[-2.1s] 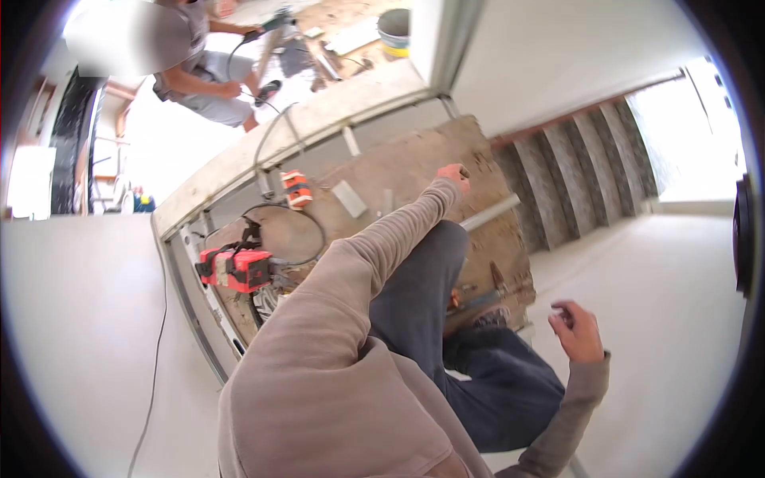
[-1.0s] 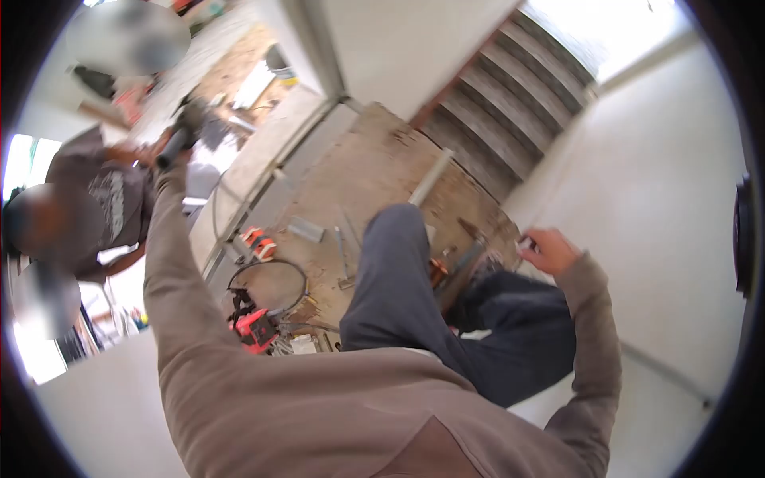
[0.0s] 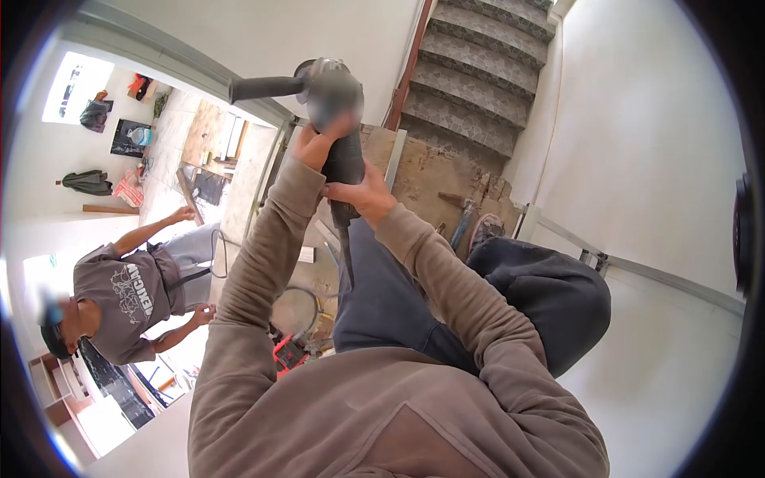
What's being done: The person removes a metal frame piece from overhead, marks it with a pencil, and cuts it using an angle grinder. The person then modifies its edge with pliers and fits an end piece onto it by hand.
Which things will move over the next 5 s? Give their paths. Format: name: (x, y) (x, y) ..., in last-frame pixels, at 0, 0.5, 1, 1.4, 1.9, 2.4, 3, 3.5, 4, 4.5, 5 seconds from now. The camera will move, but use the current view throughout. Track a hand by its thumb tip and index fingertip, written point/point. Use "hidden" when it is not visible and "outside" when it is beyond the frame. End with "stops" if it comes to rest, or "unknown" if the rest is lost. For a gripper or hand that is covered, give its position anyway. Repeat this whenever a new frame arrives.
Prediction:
dark grey angle grinder: (341, 143) (362, 135) (367, 150) (325, 153) (353, 172) (381, 251) (368, 252) (359, 284) (373, 251) (376, 241) (371, 249)
black grinder side handle: (265, 87) (297, 99) (327, 112) (268, 119) (291, 135) (278, 208) (307, 164) (265, 181) (313, 143) (327, 142) (296, 148)
left hand: (350, 119)/(347, 121) (344, 112)/(364, 117) (310, 130)/(315, 130) (223, 109)/(246, 114) (251, 128)/(274, 134) (291, 239)/(276, 226) (304, 175)/(288, 167) (237, 201)/(253, 166) (262, 158)/(269, 131) (280, 145)/(295, 123) (269, 159)/(276, 118)
right hand: (324, 191)/(329, 164) (341, 184)/(358, 156) (358, 182)/(347, 169) (361, 206)/(317, 184) (383, 274)/(343, 226) (413, 323)/(382, 283) (389, 342)/(362, 283) (409, 345)/(358, 274) (419, 302)/(374, 250) (414, 282)/(376, 240) (413, 287)/(369, 245)

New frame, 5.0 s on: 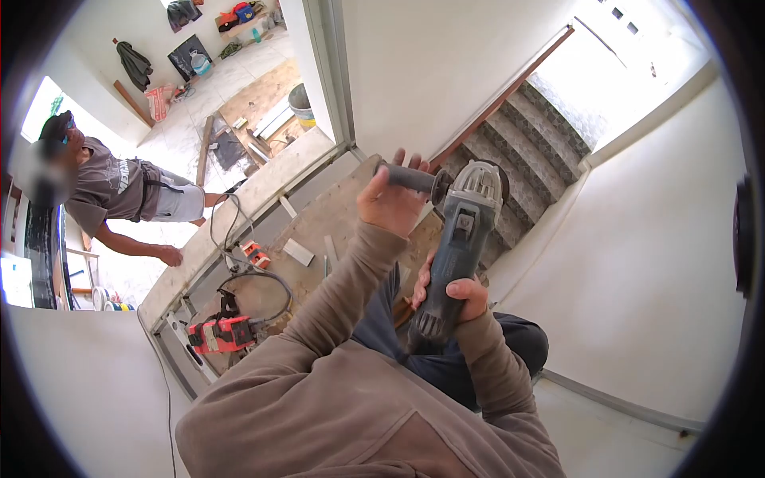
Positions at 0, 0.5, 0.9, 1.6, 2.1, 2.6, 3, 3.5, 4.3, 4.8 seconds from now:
left hand: (395, 174)/(404, 150) (380, 166)/(402, 154) (391, 164)/(409, 149) (390, 176)/(401, 156) (389, 173)/(401, 151) (378, 172)/(393, 157) (378, 180)/(393, 160) (385, 179)/(397, 162) (379, 168)/(396, 156) (390, 170)/(392, 152)
right hand: (454, 289)/(429, 259) (457, 285)/(432, 257) (463, 286)/(435, 257) (456, 281)/(428, 254) (460, 278)/(431, 252) (455, 279)/(427, 250) (454, 276)/(426, 249) (455, 277)/(424, 250) (456, 273)/(426, 248) (461, 271)/(429, 246)

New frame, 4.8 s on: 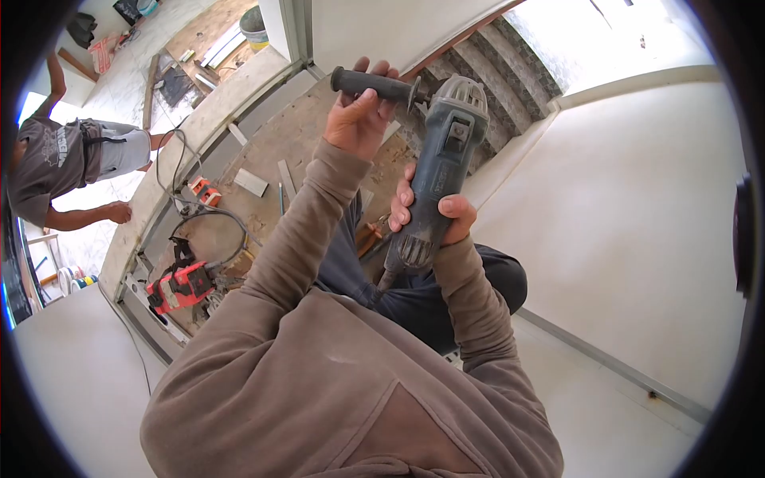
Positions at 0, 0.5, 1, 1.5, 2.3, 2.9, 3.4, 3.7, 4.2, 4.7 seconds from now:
dark grey angle grinder: (441, 171) (444, 171) (444, 169) (452, 166) (423, 155) (413, 152) (414, 152) (413, 151) (412, 146) (418, 154)
black grinder side handle: (374, 86) (376, 86) (379, 84) (346, 85) (456, 69) (462, 88) (471, 95) (469, 89) (477, 83) (458, 80)
left hand: (363, 80)/(365, 61) (365, 81)/(367, 62) (368, 77)/(370, 60) (336, 72)/(349, 72) (468, 76)/(462, 48) (461, 92)/(476, 62) (480, 94)/(493, 68) (471, 90)/(495, 62) (473, 101)/(494, 65) (465, 98)/(493, 63)
right hand: (450, 203)/(410, 171) (451, 207)/(411, 170) (451, 203)/(413, 168) (452, 200)/(417, 167) (401, 173)/(405, 174) (396, 171)/(398, 178) stops

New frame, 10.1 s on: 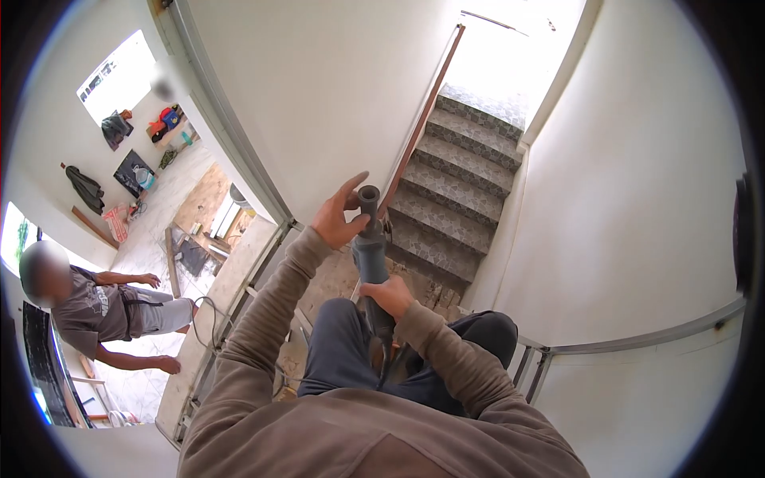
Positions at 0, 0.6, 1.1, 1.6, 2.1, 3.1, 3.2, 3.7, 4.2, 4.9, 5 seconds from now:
dark grey angle grinder: (375, 272) (372, 278) (367, 279) (366, 280) (368, 277) (370, 274) (370, 275) (374, 294) (356, 285) (356, 259) (357, 264)
black grinder side handle: (369, 209) (364, 210) (360, 212) (359, 213) (359, 208) (366, 205) (369, 214) (365, 234) (327, 242) (374, 211) (373, 215)
left hand: (374, 222)/(367, 179) (377, 223)/(369, 183) (371, 223)/(369, 181) (372, 221)/(372, 185) (370, 215)/(366, 183) (385, 191)/(379, 207) (393, 202)/(381, 218) (381, 222)/(372, 238) (341, 224)/(342, 239) (340, 242)/(363, 249) (338, 245)/(358, 252)
right hand: (362, 289)/(366, 292) (355, 292)/(362, 295) (358, 294)/(364, 296) (358, 292)/(363, 296) (356, 290)/(361, 295) (355, 292)/(375, 278) (356, 296)/(372, 279) (348, 299)/(350, 276) (348, 306)/(353, 287) (352, 269)/(348, 267) (353, 271)/(351, 268)

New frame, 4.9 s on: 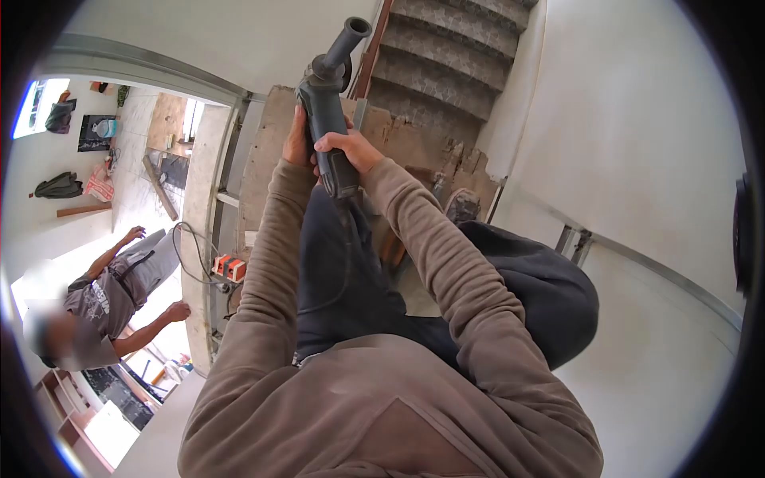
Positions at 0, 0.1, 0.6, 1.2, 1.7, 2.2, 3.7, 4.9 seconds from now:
black grinder side handle: (343, 45) (346, 53) (327, 53) (335, 59) (341, 62) (340, 64) (344, 61) (332, 56)
left hand: (294, 105)/(337, 107) (298, 109)/(334, 111) (342, 103)/(340, 108) (348, 112)/(343, 121) (350, 112)/(346, 120) (350, 111)/(344, 119) (351, 108)/(347, 116) (341, 106)/(336, 117)
right hand: (319, 144)/(317, 139) (323, 145)/(324, 139) (312, 134)/(321, 126) (317, 132)/(324, 131) (318, 130)/(324, 132) (317, 128)/(323, 132) (318, 126)/(323, 131) (311, 122)/(318, 126)

